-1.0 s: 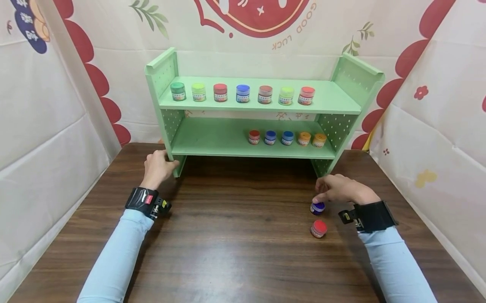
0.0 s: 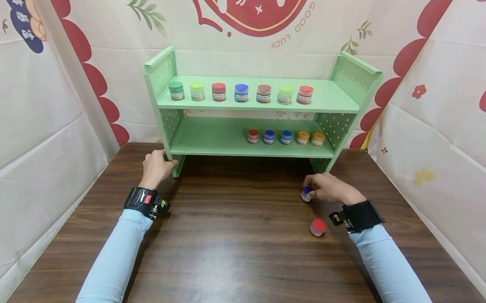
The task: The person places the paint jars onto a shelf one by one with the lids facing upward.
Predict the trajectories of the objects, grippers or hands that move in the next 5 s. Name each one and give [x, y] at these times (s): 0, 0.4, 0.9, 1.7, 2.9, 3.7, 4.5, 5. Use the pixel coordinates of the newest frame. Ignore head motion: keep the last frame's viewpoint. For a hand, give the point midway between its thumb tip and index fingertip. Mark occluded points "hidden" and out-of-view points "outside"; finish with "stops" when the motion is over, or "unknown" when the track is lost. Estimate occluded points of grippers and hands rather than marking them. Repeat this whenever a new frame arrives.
small paint jar with dark purple lid: [306, 194] [305, 193] [304, 193] [304, 190] [256, 148] [238, 135] stops
right hand: [313, 192] [312, 191] [310, 192] [311, 186] [261, 145] [246, 137] [242, 136] [249, 133]

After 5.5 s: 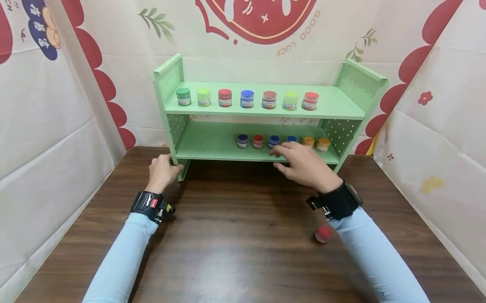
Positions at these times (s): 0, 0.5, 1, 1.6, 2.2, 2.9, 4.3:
small paint jar with red lid: [323, 235] [323, 235] [323, 234] [313, 224] [303, 208] [300, 196] [301, 194]
right hand: [281, 160] [309, 199] [321, 220] [314, 209] [310, 204] [307, 193] [305, 193]

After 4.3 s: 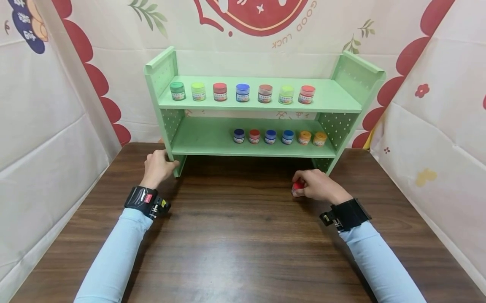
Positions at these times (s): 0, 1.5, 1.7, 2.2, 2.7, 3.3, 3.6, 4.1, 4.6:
small paint jar with red lid: [298, 189] [297, 188] [290, 185] [244, 153] [224, 134] stops
right hand: [302, 188] [304, 182] [296, 179] [250, 151] [232, 133] [229, 135] [229, 135] [227, 132] [236, 135]

